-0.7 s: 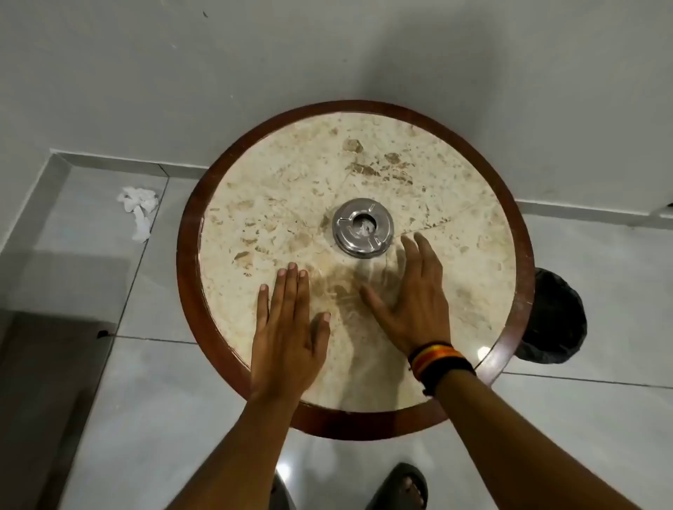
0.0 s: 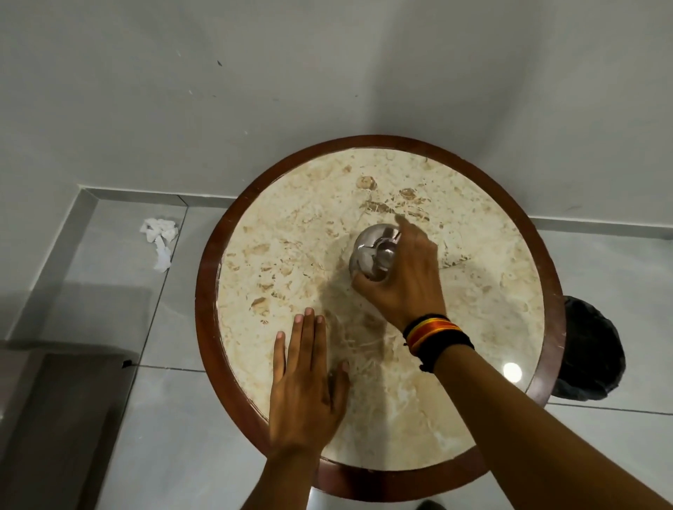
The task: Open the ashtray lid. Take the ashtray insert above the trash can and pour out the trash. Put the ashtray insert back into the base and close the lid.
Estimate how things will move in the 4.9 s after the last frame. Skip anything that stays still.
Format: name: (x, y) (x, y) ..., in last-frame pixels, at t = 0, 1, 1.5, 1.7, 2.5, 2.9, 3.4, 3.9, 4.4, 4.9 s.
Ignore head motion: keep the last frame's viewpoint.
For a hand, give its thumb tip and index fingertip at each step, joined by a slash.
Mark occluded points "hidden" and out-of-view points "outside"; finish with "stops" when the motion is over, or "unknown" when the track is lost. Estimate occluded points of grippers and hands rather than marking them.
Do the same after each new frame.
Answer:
steel ashtray lid with center hole: (377, 251) (440, 247) (440, 247) (440, 247) (440, 247) (440, 247) (440, 247) (440, 247) (438, 253) (440, 239)
round steel ashtray bowl: (375, 262) (376, 272) (471, 253) (578, 266) (575, 350) (570, 354) (532, 261) (373, 277) stops
right hand: (354, 270)/(397, 219) (379, 301)/(373, 295) (483, 293)/(478, 284) (593, 306)/(587, 296) (584, 366)/(583, 360) (581, 373)/(574, 372) (550, 306)/(547, 300) (398, 309)/(397, 279) (414, 273)/(440, 221) (412, 264)/(444, 214)

